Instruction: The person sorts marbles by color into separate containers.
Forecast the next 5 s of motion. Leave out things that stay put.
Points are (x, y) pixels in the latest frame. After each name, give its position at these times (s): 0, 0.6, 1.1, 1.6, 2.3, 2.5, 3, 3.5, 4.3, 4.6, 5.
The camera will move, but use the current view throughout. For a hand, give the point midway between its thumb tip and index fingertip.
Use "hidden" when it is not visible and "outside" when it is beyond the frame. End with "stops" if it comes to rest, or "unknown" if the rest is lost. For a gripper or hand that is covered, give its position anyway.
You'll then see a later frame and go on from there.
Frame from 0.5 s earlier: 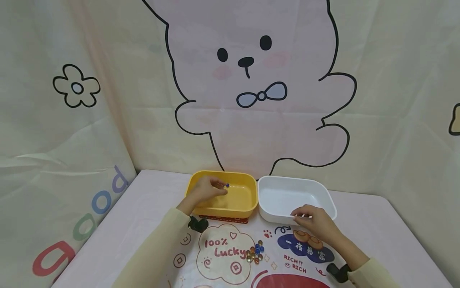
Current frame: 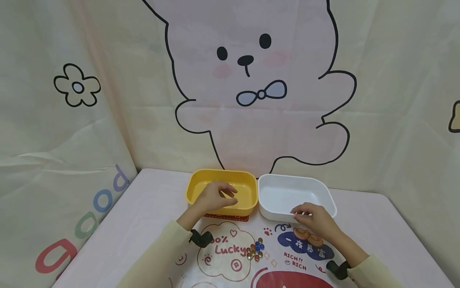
blue glass marble: (257, 244) (257, 244) (257, 244) (258, 244) (258, 244) (258, 244) (257, 238) (255, 224) (245, 202) (240, 195) (235, 189)
left hand: (240, 199) (260, 224) (262, 239) (263, 246) (262, 247) (262, 247) (262, 240) (259, 227) (250, 205) (244, 198) (238, 192)

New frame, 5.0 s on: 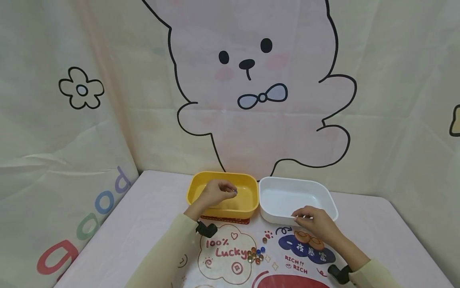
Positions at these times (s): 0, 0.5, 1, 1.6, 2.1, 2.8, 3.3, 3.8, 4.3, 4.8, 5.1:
left hand: (239, 194) (235, 194) (235, 194) (234, 197) (233, 196) (233, 188) (239, 195) (252, 213) (265, 240) (268, 247) (269, 248)

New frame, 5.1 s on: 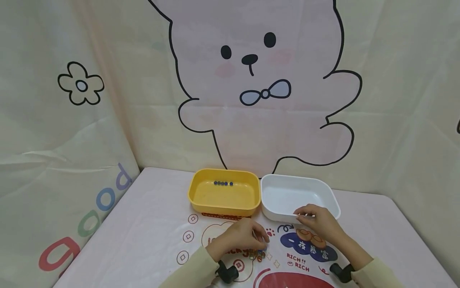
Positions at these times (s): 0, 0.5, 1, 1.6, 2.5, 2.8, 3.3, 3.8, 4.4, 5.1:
blue glass marble: hidden hidden hidden (265, 243) (261, 222) (258, 214) (250, 204) (243, 195) (237, 190) (234, 188)
left hand: (271, 247) (271, 249) (271, 249) (270, 246) (265, 224) (261, 217) (254, 206) (246, 197) (240, 191) (237, 190)

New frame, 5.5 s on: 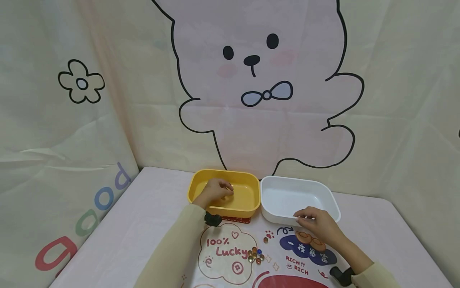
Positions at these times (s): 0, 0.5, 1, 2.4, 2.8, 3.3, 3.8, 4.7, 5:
left hand: (236, 193) (235, 197) (235, 198) (237, 189) (248, 208) (264, 238) (266, 253) stops

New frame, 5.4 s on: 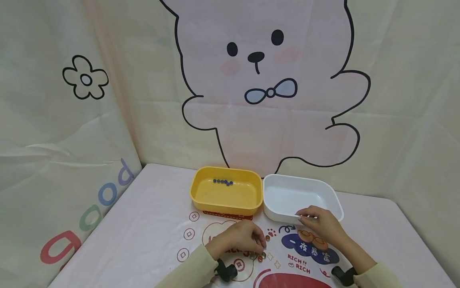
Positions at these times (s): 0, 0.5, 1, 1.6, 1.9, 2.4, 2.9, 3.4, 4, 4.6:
blue glass marble: hidden (264, 243) (260, 235) (255, 219) (252, 211) (241, 196) (234, 188) (233, 188) hidden hidden
left hand: (267, 252) (268, 245) (263, 237) (259, 222) (255, 213) (245, 198) (238, 191) (236, 190) (234, 193) (233, 188)

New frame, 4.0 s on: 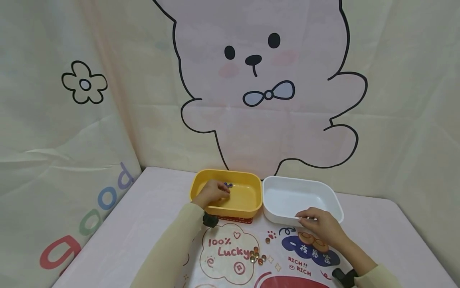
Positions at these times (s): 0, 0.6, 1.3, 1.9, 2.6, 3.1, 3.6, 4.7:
left hand: (233, 195) (232, 191) (234, 189) (232, 206) (231, 209) stops
right hand: (301, 221) (302, 222) (302, 222) (302, 219) (281, 235) (271, 240) (269, 241) (269, 244)

